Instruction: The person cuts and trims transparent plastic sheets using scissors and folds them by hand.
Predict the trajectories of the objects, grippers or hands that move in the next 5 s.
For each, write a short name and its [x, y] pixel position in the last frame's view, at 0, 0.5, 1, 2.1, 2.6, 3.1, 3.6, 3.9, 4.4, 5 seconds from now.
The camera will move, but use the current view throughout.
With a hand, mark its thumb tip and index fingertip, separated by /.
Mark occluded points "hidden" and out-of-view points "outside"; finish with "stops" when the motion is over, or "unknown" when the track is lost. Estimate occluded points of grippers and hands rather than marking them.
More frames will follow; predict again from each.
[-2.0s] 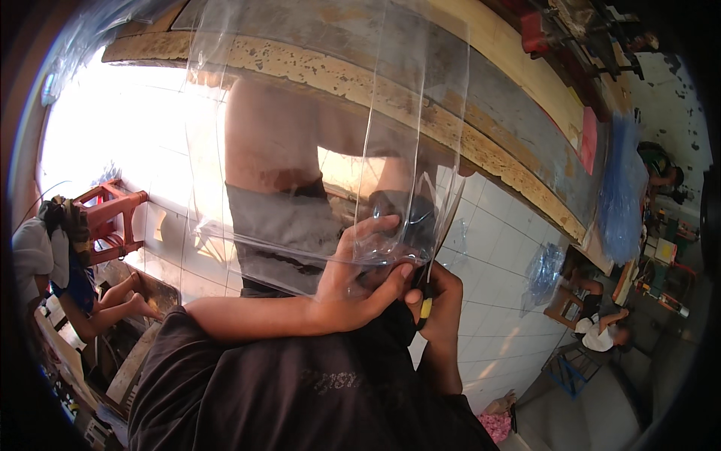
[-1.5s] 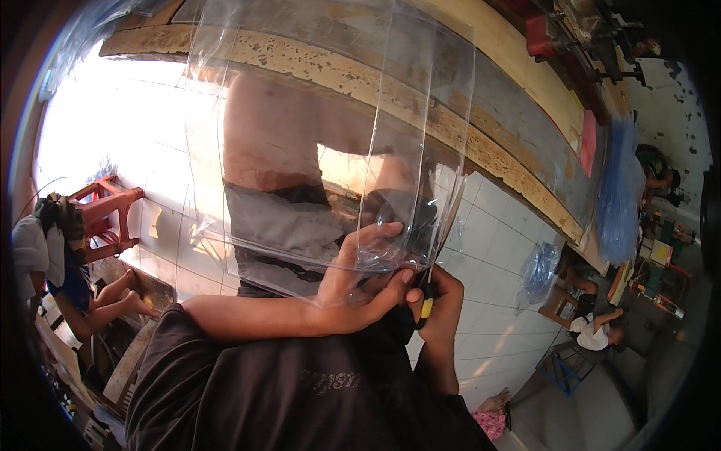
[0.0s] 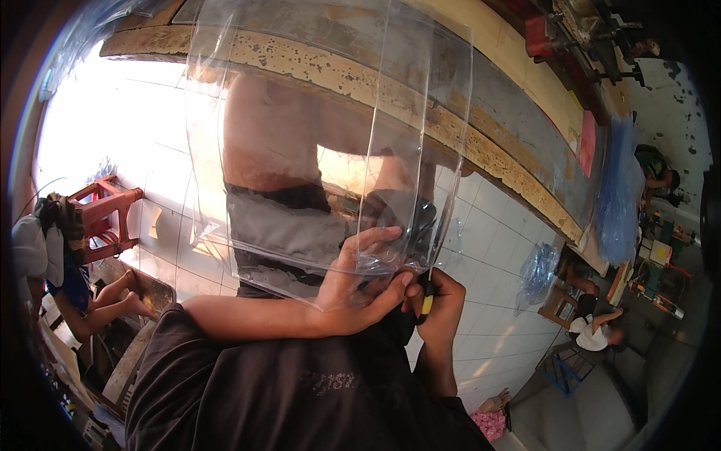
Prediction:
clear plastic sheet: [330, 154] [332, 157] [334, 158] [333, 159] [329, 158] [330, 148] [342, 178] [345, 191] [347, 214] [351, 239]
scissors with black and yellow handles: [430, 268] [434, 266] [434, 267] [432, 268] [437, 264] [475, 243] [458, 256] [441, 255] [440, 285] [440, 280]
left hand: [401, 281]/[393, 230] [401, 287]/[391, 237] [400, 288]/[392, 240] [399, 290]/[392, 243] [395, 284]/[394, 244] [372, 337]/[375, 318] [426, 71]/[426, 15] [400, 85]/[378, 65] [384, 90]/[366, 70] [388, 121]/[376, 87]
right hand: [402, 281]/[407, 289] [407, 281]/[415, 287] [406, 280]/[412, 286] [404, 281]/[409, 286] [415, 289]/[409, 278] [420, 263]/[424, 254] [406, 274]/[414, 265] [409, 272]/[423, 253] [416, 324]/[454, 288] [424, 324]/[460, 288]

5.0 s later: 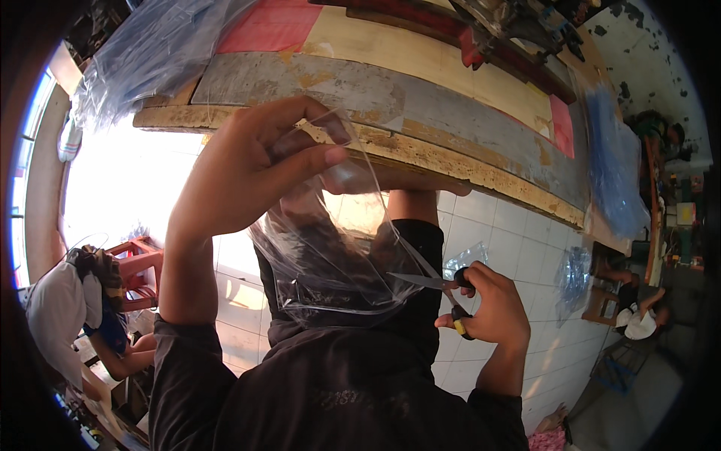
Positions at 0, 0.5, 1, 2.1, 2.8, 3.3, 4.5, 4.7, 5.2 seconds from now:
clear plastic sheet: [332, 237] [337, 243] [341, 251] [437, 299] [410, 299] [409, 303] [411, 310] [406, 313] [408, 300]
scissors with black and yellow handles: [444, 285] [447, 295] [415, 276] [521, 219] [496, 251] [493, 270] stops
left hand: [339, 152]/[333, 132] [330, 171]/[320, 149] [331, 176]/[324, 163] [238, 234]/[424, 259] [347, 203]/[452, 248] [299, 211]/[444, 256] [322, 237]/[448, 272] [313, 240]/[443, 276] [292, 300]/[414, 249]
right hand: [434, 327]/[466, 291] [464, 334]/[464, 305] [409, 325]/[435, 282] [511, 289]/[512, 276] [487, 280]/[510, 245] [498, 307]/[526, 257] [519, 287]/[532, 258] [519, 287]/[534, 261] [491, 289]/[532, 266]

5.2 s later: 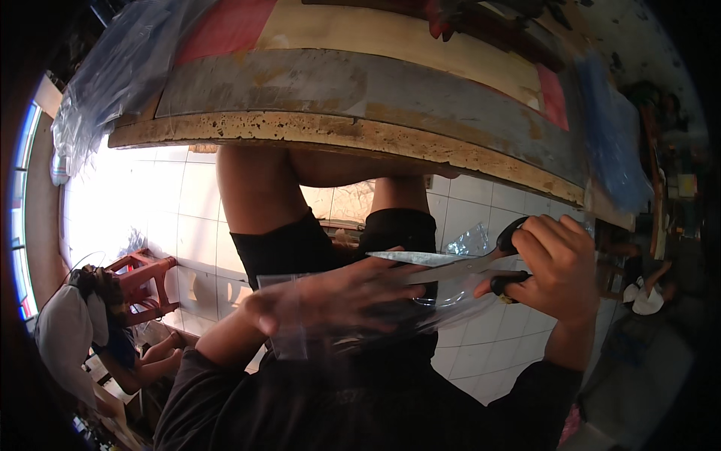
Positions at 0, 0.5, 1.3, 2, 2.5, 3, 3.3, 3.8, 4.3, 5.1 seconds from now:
clear plastic sheet: [383, 304] [383, 301] [377, 298] [372, 301] [371, 307] [370, 306] [373, 308] [379, 314] [377, 316] [392, 316]
scissors with black and yellow handles: [479, 265] [486, 271] [492, 268] [500, 267] [491, 276] [488, 273] [485, 278] [481, 281] [482, 282] [477, 286]
left hand: [255, 313]/[391, 246] [320, 256]/[397, 249] [289, 273]/[402, 256] [282, 241]/[399, 254] [289, 290]/[415, 271] [297, 286]/[423, 269] [310, 305]/[425, 271] [327, 314]/[422, 275] [331, 326]/[423, 286] [339, 339]/[396, 322]
right hand: [482, 284]/[528, 256] [486, 291]/[535, 260] [493, 289]/[543, 260] [532, 276]/[545, 256] [516, 281]/[537, 266] [509, 278]/[536, 264] [493, 285]/[535, 269] [488, 290]/[534, 271] [494, 285]/[534, 272] [491, 291]/[527, 272]

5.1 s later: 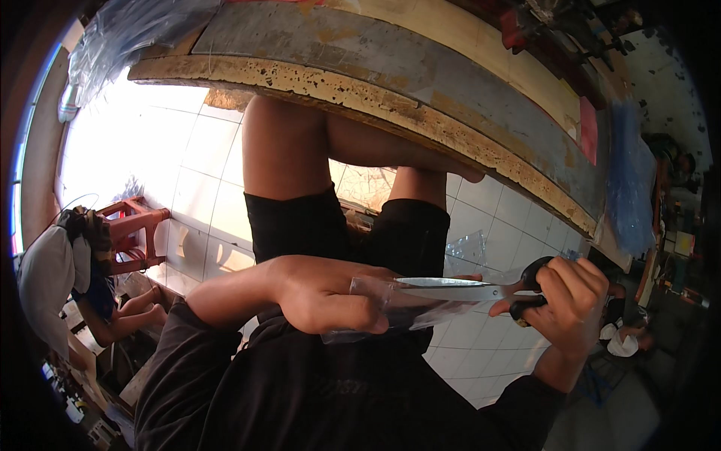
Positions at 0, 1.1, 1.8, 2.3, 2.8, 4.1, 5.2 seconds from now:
clear plastic sheet: [417, 309] [432, 299] [432, 298] [433, 298] [435, 298] [433, 278] [419, 262]
scissors with black and yellow handles: [497, 292] [501, 281] [496, 282] [491, 278] [489, 278] [557, 207] [526, 130]
left hand: [361, 326]/[416, 315] [409, 282]/[440, 278] [412, 290]/[441, 287] [421, 292]/[442, 289] [425, 294]/[439, 296] [416, 235]/[438, 239] [314, 212]/[325, 220]
right hand: [508, 299]/[546, 287] [506, 288]/[549, 285] [507, 290]/[545, 285] [493, 290]/[541, 283] [491, 288]/[539, 283] [531, 241]/[574, 207] [502, 258]/[514, 229]

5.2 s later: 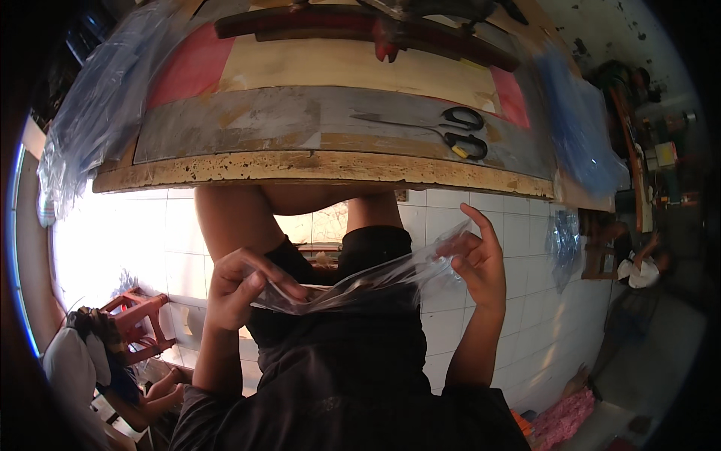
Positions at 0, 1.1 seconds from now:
clear plastic sheet: [360, 288] [354, 269]
left hand: [254, 272]/[269, 275] [238, 282]/[235, 269]
right hand: [451, 257]/[459, 225] [496, 275]/[491, 257]

